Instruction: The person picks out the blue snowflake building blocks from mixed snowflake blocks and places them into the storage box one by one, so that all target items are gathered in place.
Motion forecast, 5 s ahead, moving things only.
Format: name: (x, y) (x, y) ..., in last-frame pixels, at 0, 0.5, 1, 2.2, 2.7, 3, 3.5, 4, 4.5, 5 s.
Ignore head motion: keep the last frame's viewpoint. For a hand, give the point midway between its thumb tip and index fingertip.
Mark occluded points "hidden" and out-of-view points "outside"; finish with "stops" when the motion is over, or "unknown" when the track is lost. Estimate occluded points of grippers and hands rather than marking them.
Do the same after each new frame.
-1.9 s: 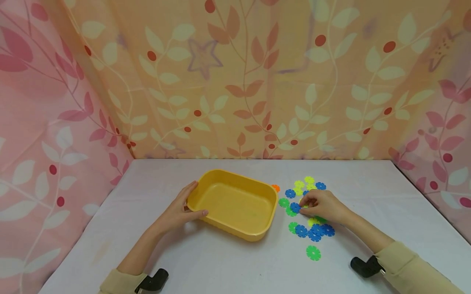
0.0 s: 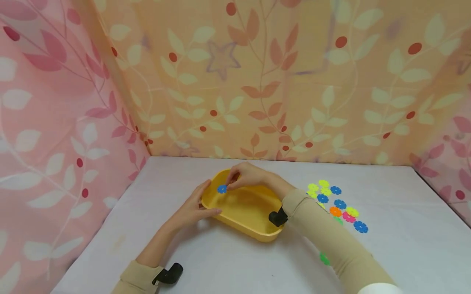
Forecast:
blue snowflake block: (222, 189) (216, 203) (215, 206) stops
right hand: (226, 188) (219, 202) (218, 205) (263, 166) (297, 182) (306, 192) (309, 197) stops

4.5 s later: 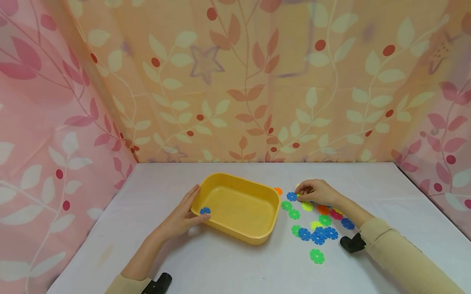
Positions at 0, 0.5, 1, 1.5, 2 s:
blue snowflake block: (291, 197) (291, 197) (290, 191) (269, 176) (232, 170)
right hand: (297, 197) (296, 198) (294, 193) (274, 178) (236, 172)

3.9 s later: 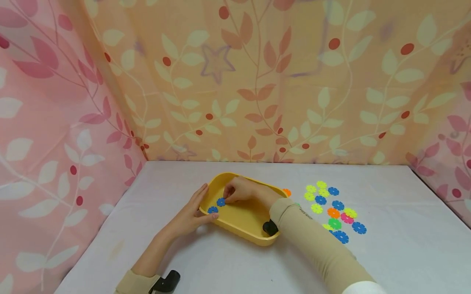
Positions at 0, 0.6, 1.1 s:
right hand: (224, 202) (222, 191) (256, 170)

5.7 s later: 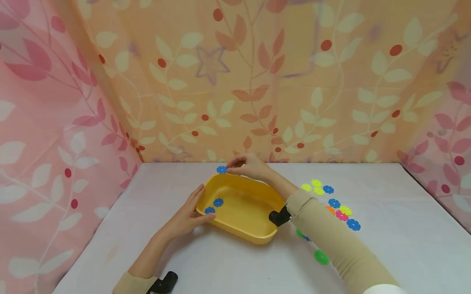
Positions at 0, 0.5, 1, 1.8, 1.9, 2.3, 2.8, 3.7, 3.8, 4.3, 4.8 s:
blue snowflake block: (222, 170) (223, 185) (229, 196) (226, 194) stops
right hand: (226, 171) (225, 184) (230, 196) (229, 196) (228, 196) (227, 194) (237, 167) (307, 206) (310, 218) (311, 234) (308, 230)

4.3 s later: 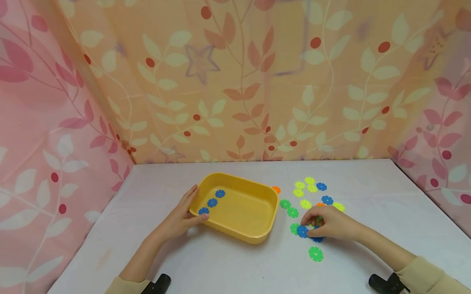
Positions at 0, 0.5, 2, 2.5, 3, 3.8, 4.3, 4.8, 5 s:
blue snowflake block: (302, 232) (297, 227) (297, 227) (296, 225) (279, 206) (224, 211) (217, 217) stops
right hand: (305, 232) (301, 228) (302, 229) (301, 227) (285, 209) (228, 211) (220, 217) stops

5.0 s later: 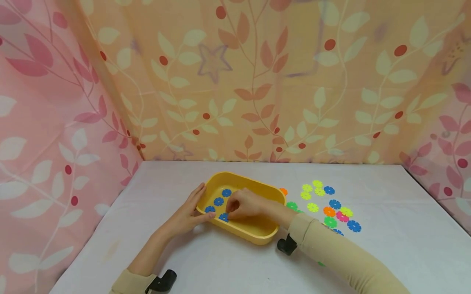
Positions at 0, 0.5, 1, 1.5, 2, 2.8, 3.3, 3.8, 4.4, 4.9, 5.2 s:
blue snowflake block: (329, 190) (329, 190) (329, 190) (329, 190) (330, 190) (329, 189) (325, 186) (302, 178) (259, 183) (234, 200) (232, 205)
right hand: (226, 216) (250, 189) (312, 177) (334, 188) (334, 192) (334, 192) (330, 188) (306, 180) (263, 185) (238, 201) (235, 206)

